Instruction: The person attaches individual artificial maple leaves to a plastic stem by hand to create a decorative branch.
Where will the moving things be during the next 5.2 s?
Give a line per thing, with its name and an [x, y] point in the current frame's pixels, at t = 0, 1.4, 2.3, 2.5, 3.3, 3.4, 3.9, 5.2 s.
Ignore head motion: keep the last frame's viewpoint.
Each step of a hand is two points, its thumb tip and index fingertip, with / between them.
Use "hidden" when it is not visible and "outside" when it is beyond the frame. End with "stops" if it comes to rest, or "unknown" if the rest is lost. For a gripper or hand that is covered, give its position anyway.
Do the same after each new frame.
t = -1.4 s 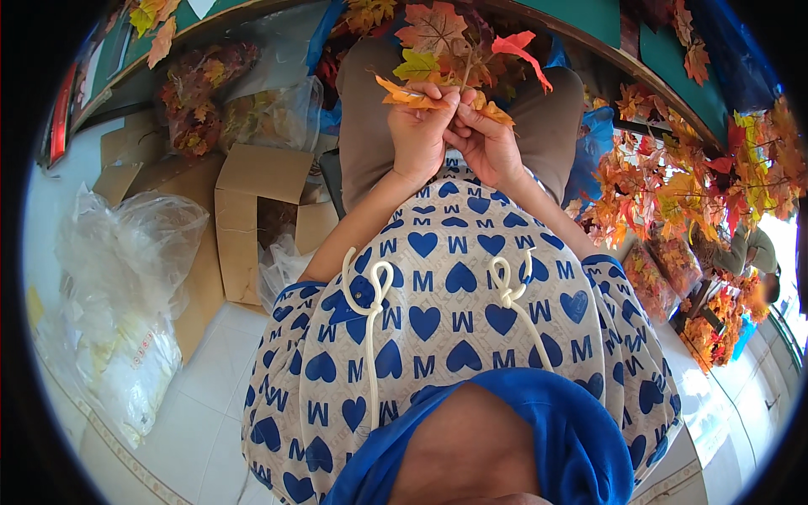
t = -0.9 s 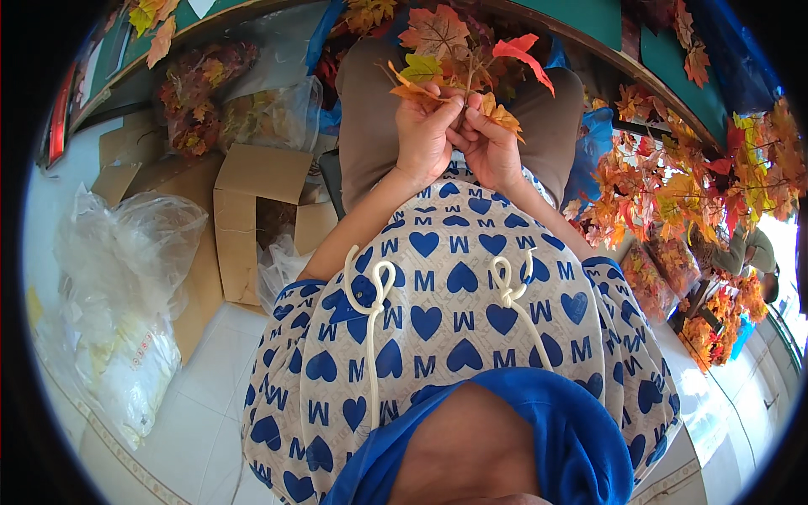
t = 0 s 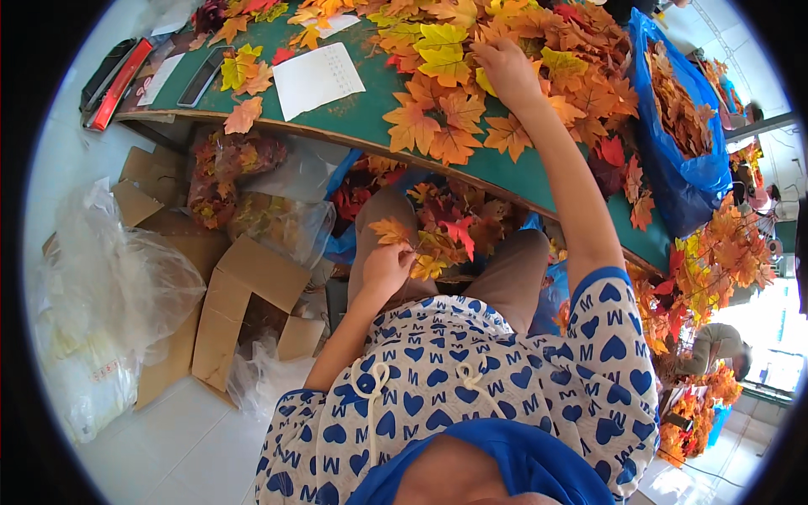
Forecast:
artificial maple branch with plastic stem: [432, 240] [459, 221] [463, 223] [458, 222] [446, 216] [439, 206] [447, 220] [460, 223]
yellow maple leaf: [487, 78] [532, 250] [510, 254] [507, 253] [494, 244] [483, 220] [476, 235] [463, 251]
left hand: [411, 258]/[409, 251] [454, 261]/[460, 242] [470, 260]/[473, 241] [465, 257]/[468, 236] [456, 243]/[457, 221] [448, 235]/[449, 215] [442, 240]/[441, 227] [443, 244]/[445, 247]
right hand: [486, 53]/[481, 46] [508, 242]/[505, 234] [486, 251]/[480, 248] [480, 253]/[472, 253] [469, 250]/[456, 250] [465, 254]/[451, 250] [475, 274]/[467, 260] [651, 191]/[650, 182]

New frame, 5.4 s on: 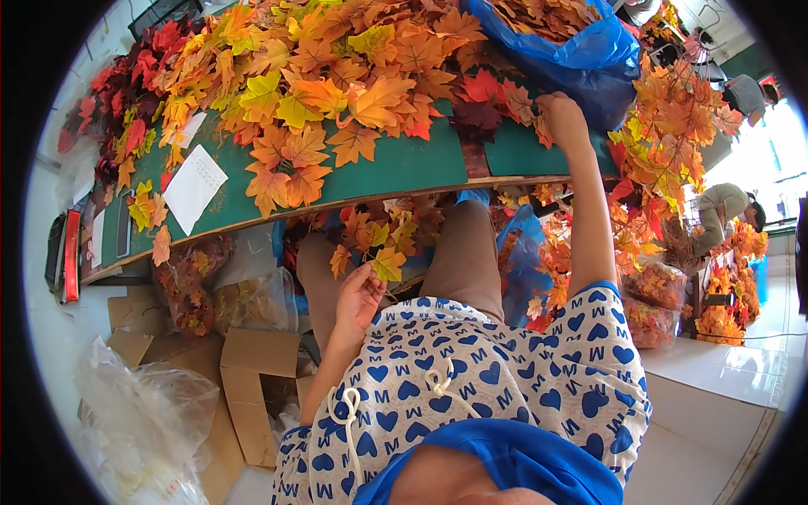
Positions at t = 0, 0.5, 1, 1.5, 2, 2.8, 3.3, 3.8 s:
artificial maple branch with plastic stem: [374, 240] [376, 246] [358, 243] [355, 244] [354, 242] [356, 238] [353, 237] [349, 238]
yellow maple leaf: [389, 264] [398, 269] [379, 248] [378, 247] [378, 246] [369, 259] [368, 256] hidden
reddish-brown maple leaf: [545, 129] [580, 92] [421, 237] [420, 242] [418, 244] [421, 242] [417, 246] [400, 238]
left hand: [365, 267]/[369, 269] [374, 272]/[378, 260] [385, 270]/[378, 256] [385, 268]/[378, 254] [382, 264]/[376, 251] [386, 262]/[378, 242] [384, 261]/[377, 244] [367, 247]/[360, 240]
right hand: [543, 107]/[539, 101] [551, 106]/[551, 106] [401, 249]/[399, 245] [400, 253]/[398, 248] [398, 255]/[396, 251] [401, 246]/[394, 246] [397, 253]/[395, 251] [389, 258]/[384, 250]

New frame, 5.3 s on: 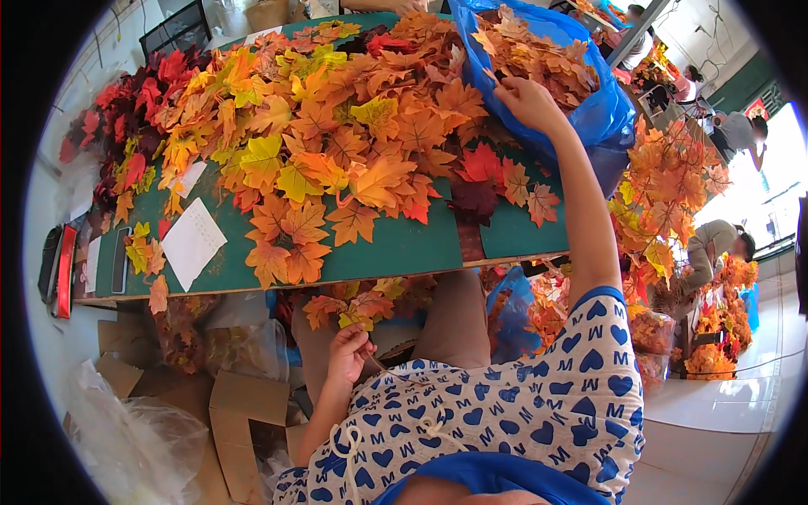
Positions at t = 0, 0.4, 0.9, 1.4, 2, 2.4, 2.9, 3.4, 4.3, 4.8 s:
artificial maple branch with plastic stem: [356, 307] [355, 308] [351, 303] [360, 302] [363, 312] [365, 312] [389, 304] [383, 301] stops
orange maple leaf: hidden [546, 59] [390, 334] [400, 333] [422, 291] [446, 300] [462, 295] [457, 318] [447, 307] [446, 310]
left hand: [363, 334]/[361, 326] [359, 335]/[359, 327] [357, 326]/[359, 313] [381, 321]/[382, 306] [385, 336]/[382, 317] [391, 336]/[387, 323] [409, 330]/[410, 322] [403, 320]/[403, 311] [407, 335]/[401, 321] [405, 332]/[403, 311]
right hand: [500, 91]/[507, 85] [554, 72]/[565, 64] [407, 325]/[394, 318] [397, 339]/[396, 318] [416, 309]/[408, 305] [406, 318]/[407, 313] [452, 301]/[451, 291] [436, 320]/[431, 312] [431, 312]/[423, 305] [422, 322]/[423, 307]

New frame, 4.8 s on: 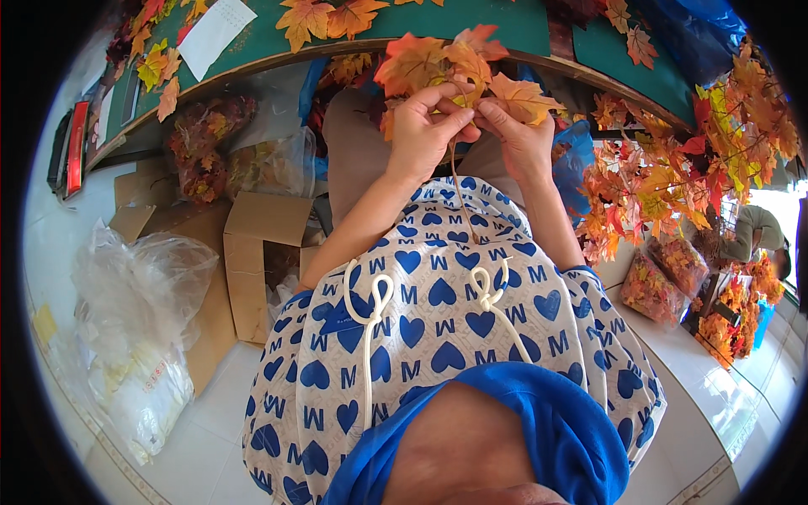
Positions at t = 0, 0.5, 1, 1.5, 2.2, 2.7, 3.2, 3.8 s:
artificial maple branch with plastic stem: [439, 73] [442, 74] [415, 72] [418, 90] [422, 94] [407, 95] [420, 86] [401, 78]
orange maple leaf: [523, 98] [499, 103] [432, 111] hidden hidden hidden hidden hidden
small bunch of reddish-brown maple leaves: [641, 48] [641, 48] [641, 48] [641, 48] [641, 48] [638, 45] [667, 21] [485, 81]
left hand: [468, 111]/[469, 87] [454, 113]/[460, 86] [433, 106]/[432, 92] [421, 128]/[426, 121] [410, 132]/[417, 121] [392, 128]/[399, 120] [411, 126]/[416, 113] [444, 111]/[439, 96]
right hand: [491, 104]/[494, 90] [467, 112]/[472, 94] [455, 138]/[456, 137] [501, 108]/[485, 91] unknown

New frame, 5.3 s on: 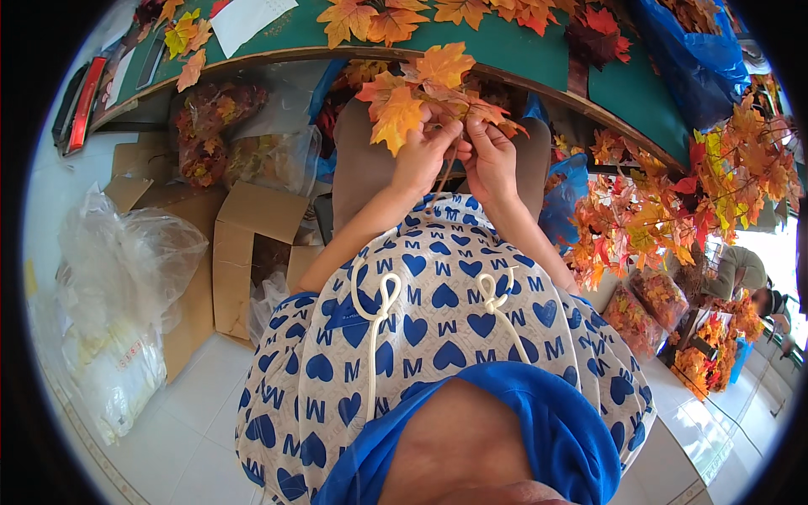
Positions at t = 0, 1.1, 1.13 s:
left hand: [457, 122]/[453, 115] [444, 112]/[443, 113] [445, 113]/[444, 113]

